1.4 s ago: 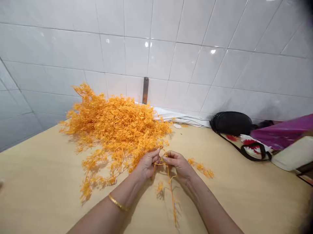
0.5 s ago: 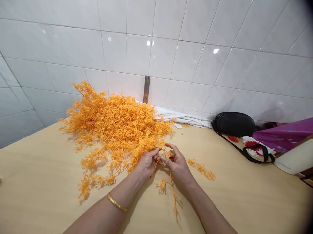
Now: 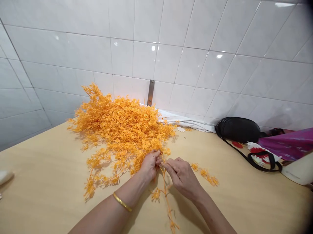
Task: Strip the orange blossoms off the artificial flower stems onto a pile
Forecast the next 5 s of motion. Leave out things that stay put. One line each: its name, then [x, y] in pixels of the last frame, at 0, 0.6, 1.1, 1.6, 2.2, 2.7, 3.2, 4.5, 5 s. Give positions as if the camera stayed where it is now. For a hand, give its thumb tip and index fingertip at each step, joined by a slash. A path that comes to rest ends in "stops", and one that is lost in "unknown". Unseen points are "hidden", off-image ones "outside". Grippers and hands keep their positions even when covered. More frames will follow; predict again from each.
branched orange artificial flower stem: [164, 182] [165, 180] [165, 186] [161, 192] [164, 172] [171, 195] [173, 186] [164, 176] [175, 172]
orange blossom sprig: [156, 194] [156, 194] [156, 194] [156, 194] [158, 193] [209, 188] hidden hidden hidden
left hand: [161, 151]/[157, 153] [156, 149]/[157, 153] [160, 150]/[158, 154] [164, 151]/[159, 155] [160, 149]/[158, 153] [164, 152]/[161, 156] [167, 158]/[167, 158] [152, 145]/[153, 144] [179, 176]/[170, 187]
right hand: [165, 165]/[169, 177] [168, 161]/[171, 172] [176, 154]/[175, 153] unknown

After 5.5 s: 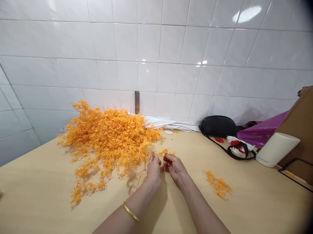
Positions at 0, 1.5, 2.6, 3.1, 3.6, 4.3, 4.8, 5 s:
branched orange artificial flower stem: [147, 162] [145, 156] [146, 155] [144, 160] [147, 165] [147, 167] [147, 163] [168, 151]
left hand: [158, 153]/[160, 152] [153, 153]/[153, 157] [152, 152]/[151, 155] [148, 151]/[148, 154] [155, 157]/[156, 160] [162, 159]/[164, 159] [171, 167]/[171, 171] [174, 171]/[174, 168]
right hand: [165, 153]/[166, 156] [161, 154]/[163, 154] [166, 163]/[166, 161] [150, 187]/[157, 198] [162, 173]/[163, 179] [204, 178]/[203, 177] [149, 159]/[153, 165] [165, 142]/[167, 148]

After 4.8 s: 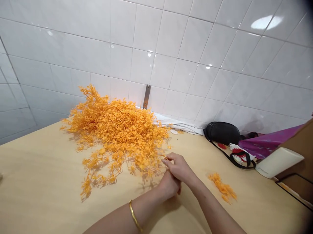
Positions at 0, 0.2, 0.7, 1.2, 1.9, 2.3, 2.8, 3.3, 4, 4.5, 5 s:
branched orange artificial flower stem: [159, 162] [181, 152] [185, 170] [192, 180] [169, 174] [165, 176] [164, 175] [167, 180] [165, 180] [162, 177] [164, 180]
left hand: [184, 169]/[182, 173] [187, 174]/[185, 170] [156, 147]/[158, 147] [163, 142]/[165, 148] [167, 158]/[168, 153] [166, 160]/[168, 158] [170, 164]/[165, 174] [171, 166]/[167, 169] [167, 163]/[160, 165] [162, 157]/[163, 160] [167, 163]/[162, 166]
right hand: [163, 159]/[166, 165] [180, 143]/[181, 150] [194, 173]/[200, 186] [211, 177]/[208, 186] [176, 209]/[170, 190] [184, 148]/[181, 152] [182, 148]/[184, 156] [186, 150]/[183, 154] [200, 149]/[200, 150] [181, 157]/[180, 156] [200, 149]/[200, 154]

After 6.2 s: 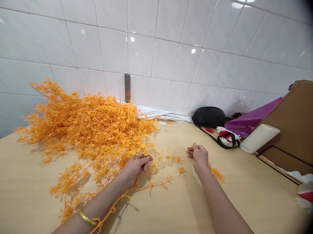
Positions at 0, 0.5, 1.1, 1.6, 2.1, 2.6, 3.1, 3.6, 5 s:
branched orange artificial flower stem: [151, 178] [146, 175] [145, 176] [144, 179] [144, 177] [141, 180] [142, 178] [143, 181] [145, 186]
left hand: [150, 156]/[148, 161] [143, 151]/[146, 152] [148, 152]/[150, 154] [148, 153]/[150, 157] [150, 153]/[152, 156] [151, 155]/[151, 160] [147, 150]/[149, 153] [152, 155]/[152, 158] [158, 161]/[157, 168]
right hand: [189, 140]/[190, 145] [165, 148]/[165, 146] [162, 147]/[160, 149] [187, 137]/[188, 142] [157, 151]/[156, 149] [177, 139]/[177, 148] [152, 155]/[151, 153] [164, 148]/[163, 150] [161, 147]/[165, 155]

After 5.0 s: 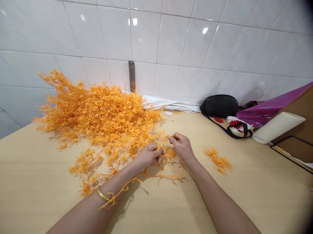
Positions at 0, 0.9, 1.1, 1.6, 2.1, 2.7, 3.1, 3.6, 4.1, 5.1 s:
branched orange artificial flower stem: [154, 172] [156, 172] [157, 173] [159, 174] [156, 177] [164, 175] [161, 172] [171, 177] [169, 180] [168, 178]
right hand: [168, 137]/[173, 144] [166, 139]/[167, 145] [173, 134]/[176, 143] [188, 138]/[187, 137] [154, 148]/[154, 145] [188, 131]/[187, 135] [174, 138]/[172, 139] [175, 139]/[173, 137] [168, 145]/[167, 143] [165, 143]/[167, 147]

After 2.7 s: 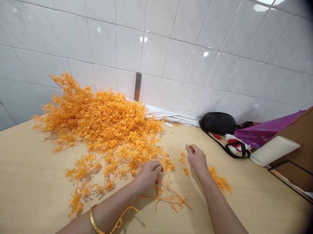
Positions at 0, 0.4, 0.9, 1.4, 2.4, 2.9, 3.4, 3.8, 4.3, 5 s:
branched orange artificial flower stem: [161, 191] [158, 187] [169, 194] [166, 198] [166, 195] [167, 195] [167, 197] [166, 197] [165, 200] [165, 201]
left hand: [163, 167]/[162, 174] [160, 160]/[164, 160] [166, 166]/[167, 166] [160, 159]/[160, 160] [160, 160]/[161, 159] [163, 162]/[165, 163] [165, 164]/[167, 167] [164, 167]/[168, 167] [165, 170]/[168, 172] [168, 170]/[163, 179]
right hand: [187, 145]/[186, 149] [173, 151]/[171, 151] [175, 152]/[173, 150] [168, 159]/[167, 156] [164, 155]/[166, 160] [185, 148]/[183, 147] [172, 151]/[172, 155] [176, 148]/[173, 150] [181, 146]/[180, 149] [171, 145]/[163, 148]

